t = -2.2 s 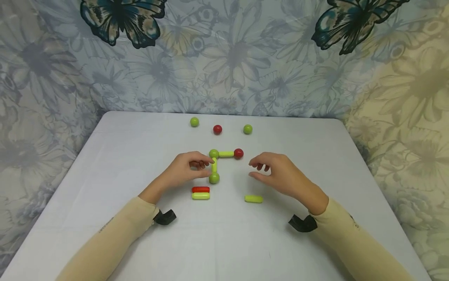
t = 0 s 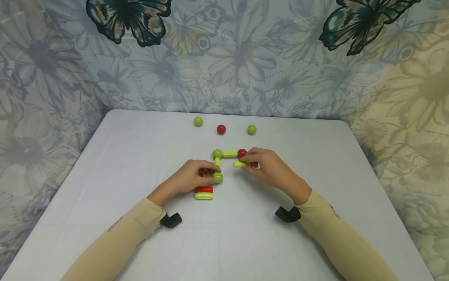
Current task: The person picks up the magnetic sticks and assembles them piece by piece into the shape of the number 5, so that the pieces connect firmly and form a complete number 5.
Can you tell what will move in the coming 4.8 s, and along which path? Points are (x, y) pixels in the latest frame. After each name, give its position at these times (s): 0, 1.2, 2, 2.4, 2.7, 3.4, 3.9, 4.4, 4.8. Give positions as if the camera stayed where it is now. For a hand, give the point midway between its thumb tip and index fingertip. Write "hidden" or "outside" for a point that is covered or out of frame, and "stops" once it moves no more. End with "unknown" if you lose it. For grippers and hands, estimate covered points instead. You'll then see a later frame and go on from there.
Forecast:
lime green magnetic stick: (242, 165) (230, 175) stops
right hand: (247, 167) (237, 178) (238, 176) (257, 156) (271, 139) (264, 126) (259, 128) stops

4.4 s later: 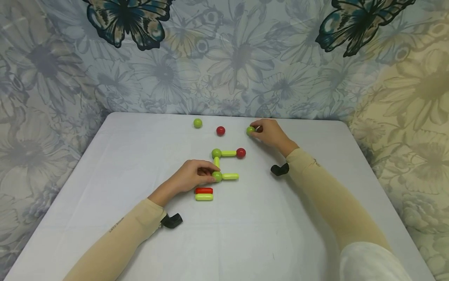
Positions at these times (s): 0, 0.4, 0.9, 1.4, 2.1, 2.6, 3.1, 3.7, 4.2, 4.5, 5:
green magnetic ball: (250, 131) (251, 131) (252, 136) (253, 144) (248, 162) (245, 170) stops
left hand: (224, 177) (224, 177) (224, 177) (224, 177) (222, 173) (222, 173) (222, 173) (223, 173) (221, 171) (212, 177) (210, 190)
right hand: (257, 130) (257, 131) (258, 136) (259, 146) (254, 164) (249, 171) stops

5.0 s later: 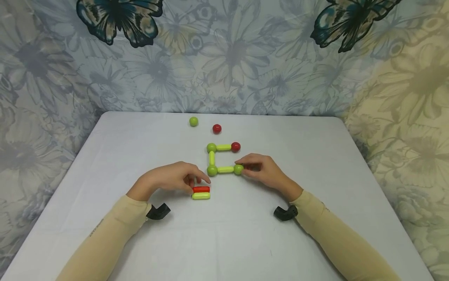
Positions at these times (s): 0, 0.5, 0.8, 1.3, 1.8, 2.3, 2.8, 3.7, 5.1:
red magnetic stick: (201, 189) (202, 190) (202, 189) (199, 185) (204, 180) (222, 179) (235, 180) (240, 179) (245, 186)
left hand: (206, 188) (207, 192) (207, 192) (205, 189) (211, 183) (228, 182) (242, 185) (247, 182) (253, 194)

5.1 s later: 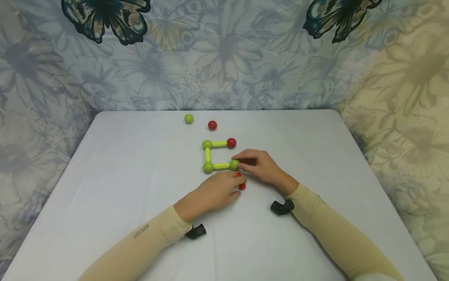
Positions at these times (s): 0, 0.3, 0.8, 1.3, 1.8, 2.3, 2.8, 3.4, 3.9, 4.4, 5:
green magnetic ball: (189, 119) (189, 119) (189, 119) (189, 119) (189, 119) (189, 119) (189, 119) (189, 120) (189, 125) (192, 128) (206, 142)
left hand: (249, 190) (246, 190) (244, 183) (247, 183) (246, 182) (225, 154) (191, 118) (193, 119) (195, 124) (199, 128) (212, 143)

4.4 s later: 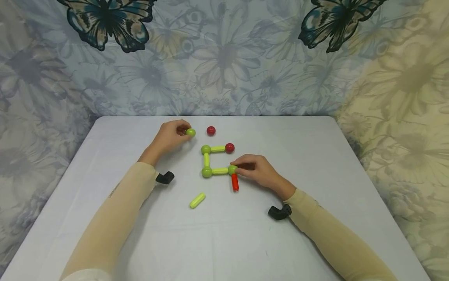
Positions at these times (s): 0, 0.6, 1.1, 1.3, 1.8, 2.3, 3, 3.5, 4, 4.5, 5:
green magnetic ball: (191, 133) (204, 146) (214, 160) (217, 164) (226, 177) (233, 190) (236, 197) stops
left hand: (198, 133) (210, 147) (220, 161) (224, 166) (232, 179) (240, 193) (242, 199) (243, 198) (244, 197) (244, 197) (220, 178)
right hand: (240, 169) (240, 169) (239, 169) (239, 169) (239, 169) (239, 168) (239, 168) (239, 169) (239, 168) (239, 168) (248, 159)

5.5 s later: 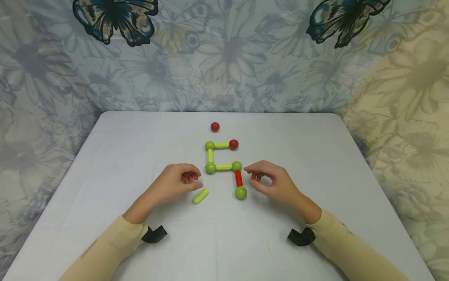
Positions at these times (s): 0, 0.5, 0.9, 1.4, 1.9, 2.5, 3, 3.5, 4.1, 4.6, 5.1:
lime green magnetic stick: (201, 197) (202, 195) (208, 191) (213, 192) (218, 192) (224, 193) stops
left hand: (207, 183) (208, 199) (214, 196) (220, 196) (226, 194) (232, 194) (233, 194) (233, 194) (233, 194) (233, 192) (217, 151)
right hand: (254, 176) (246, 191) stops

